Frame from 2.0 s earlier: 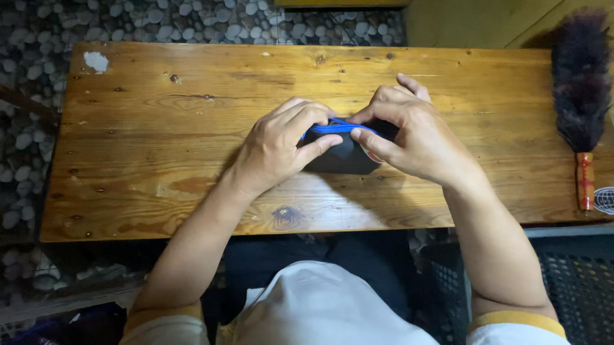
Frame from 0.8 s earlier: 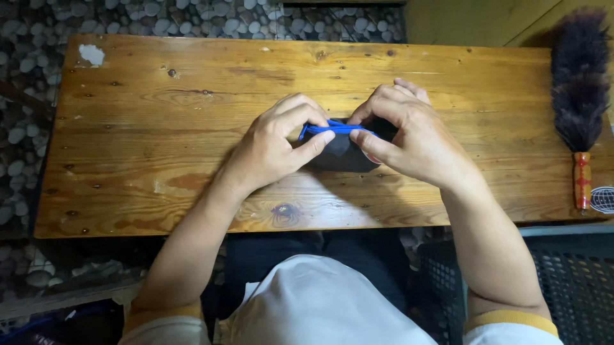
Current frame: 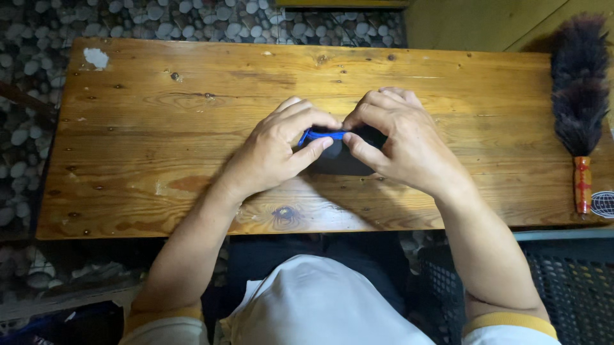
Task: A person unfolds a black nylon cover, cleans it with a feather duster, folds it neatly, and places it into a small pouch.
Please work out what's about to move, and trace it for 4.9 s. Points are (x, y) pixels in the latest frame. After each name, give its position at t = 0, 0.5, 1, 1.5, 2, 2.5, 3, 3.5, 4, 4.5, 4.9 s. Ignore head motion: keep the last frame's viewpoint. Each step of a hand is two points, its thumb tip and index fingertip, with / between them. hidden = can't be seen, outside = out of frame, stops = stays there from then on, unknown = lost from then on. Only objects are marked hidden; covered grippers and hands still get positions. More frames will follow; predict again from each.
black pouch with blue zipper: (351, 149) (351, 149) (354, 148) (352, 148) (351, 149) (352, 148) (352, 147) (362, 143) (363, 143) (350, 145) (344, 144)
left hand: (331, 143)/(336, 128) (328, 140)/(319, 117) (332, 139)/(323, 133) (335, 142)/(322, 141) (328, 138)/(324, 134) (323, 136)/(323, 123) (323, 134)/(321, 125) (311, 132)/(314, 131) (322, 145)/(307, 124) (313, 123)/(313, 119) (308, 123)/(305, 116)
right hand: (344, 139)/(348, 134) (347, 138)/(344, 124) (349, 143)/(344, 129) (342, 142)/(342, 136) (340, 140)/(343, 135) (342, 138)/(344, 133) (327, 143)/(325, 116) (297, 137)/(306, 139) (303, 129)/(302, 118) (353, 121)/(338, 104) (378, 162)/(382, 128)

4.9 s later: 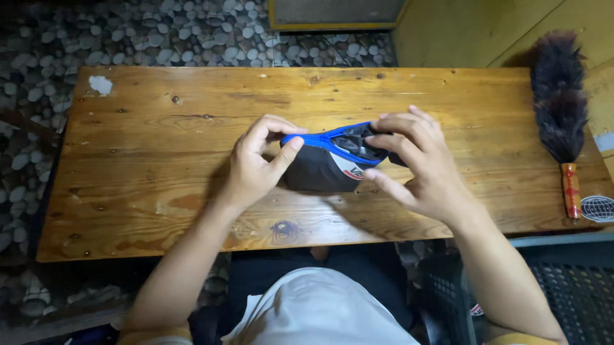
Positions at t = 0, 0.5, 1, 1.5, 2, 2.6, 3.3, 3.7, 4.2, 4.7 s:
black pouch with blue zipper: (334, 158) (353, 158) (353, 159) (354, 162) stops
left hand: (299, 140)/(296, 134) (359, 167)/(362, 146) (361, 169)/(354, 160) (362, 167)/(351, 159) (359, 170)/(354, 157) (358, 164)/(344, 152) (359, 164)/(349, 151) (359, 162)/(343, 155) stops
right hand: (367, 174)/(369, 142) (373, 168)/(368, 144) (372, 175)/(371, 147) (373, 169)/(372, 154) (371, 170)/(369, 153) (368, 159)/(369, 154) (368, 159)/(371, 155) (371, 161)/(369, 155) (377, 166)/(377, 152) (374, 161)/(378, 157)

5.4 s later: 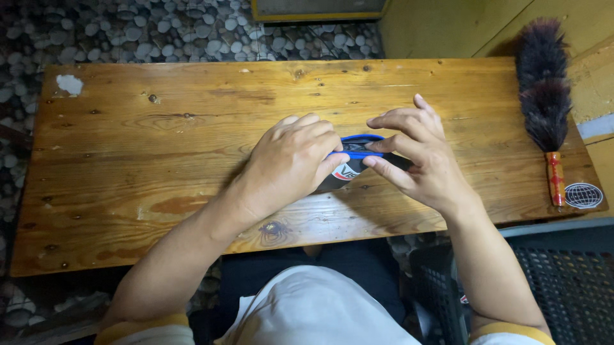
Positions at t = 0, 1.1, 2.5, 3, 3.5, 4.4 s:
black pouch with blue zipper: (339, 164) (337, 164) (328, 166) stops
left hand: (343, 158)/(331, 154) (344, 158)/(334, 153) (333, 160)/(328, 149) (297, 144)/(302, 142) (302, 139)/(303, 140) (314, 132)/(319, 139)
right hand: (365, 160)/(369, 150) (352, 163)/(359, 119) (338, 158)/(340, 150) (339, 154)/(342, 147) stops

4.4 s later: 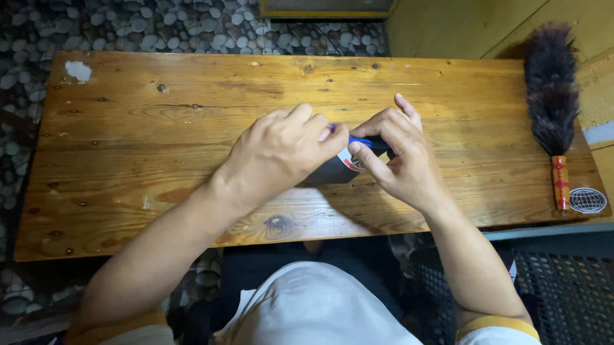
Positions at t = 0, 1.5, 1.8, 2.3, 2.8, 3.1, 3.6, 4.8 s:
left hand: (326, 124)/(331, 131) (325, 133)/(320, 143) (318, 131)/(315, 143) (314, 128)/(310, 141) (315, 129)/(315, 134) (318, 125)/(324, 134) (327, 125)/(338, 134) (341, 122)/(350, 128)
right hand: (351, 146)/(355, 138) (343, 157)/(345, 142) (343, 155)/(347, 141) (342, 153)/(345, 141) (344, 154)/(345, 137) (342, 154)/(345, 140) (343, 153)/(350, 142) (373, 151)/(377, 135)

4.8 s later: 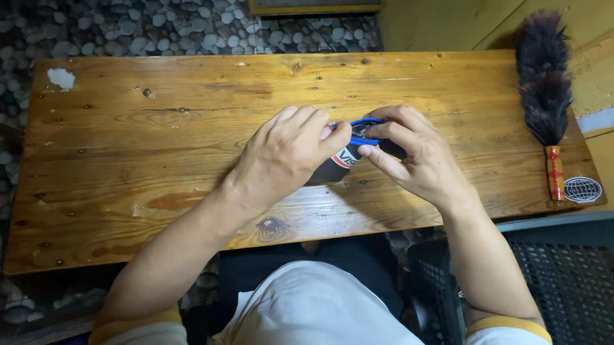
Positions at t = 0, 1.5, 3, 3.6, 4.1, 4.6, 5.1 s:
black pouch with blue zipper: (328, 153) (326, 150) (335, 116) (322, 112) (329, 112) stops
dark feather duster with orange handle: (545, 101) (545, 101) (545, 101) (545, 101) (548, 96) (461, 93) (331, 139)
left hand: (327, 123)/(337, 128) (350, 122)/(362, 128) (326, 154)/(320, 107) (308, 137)/(304, 104) (310, 133)/(282, 99) (309, 137)/(282, 107) (303, 146)/(282, 137)
right hand: (362, 151)/(365, 134) (364, 154)/(376, 140) (353, 148)/(362, 108) (338, 152)/(348, 109) (531, 136)/(574, 121) (472, 151)/(485, 122) (405, 203)/(394, 183)

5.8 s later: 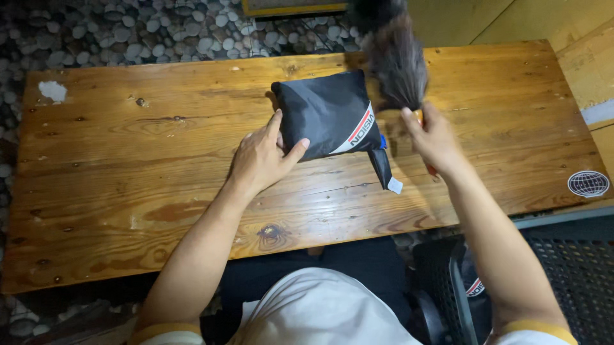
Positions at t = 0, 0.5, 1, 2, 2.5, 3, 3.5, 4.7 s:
black pouch with blue zipper: (324, 116) (327, 104) (327, 150) (333, 144) (333, 147) (316, 126) (294, 113) (301, 144)
dark feather duster with orange handle: (398, 65) (408, 53) (337, 109) (410, 122) (352, 97) (337, 95) (349, 136) (363, 132)
left hand: (304, 146)/(279, 113) (303, 140)/(259, 83) (295, 160)/(297, 119) (309, 149)/(290, 117) (311, 147)/(288, 133) (301, 126)/(280, 108) (277, 113)/(272, 101) (282, 149)/(315, 141)
right hand: (401, 113)/(409, 123) (385, 112)/(393, 106) (391, 180)/(395, 173) (447, 199)/(456, 203) (388, 168)/(397, 162) (367, 166)/(381, 166) (386, 229)/(391, 206) (431, 216)/(425, 191)

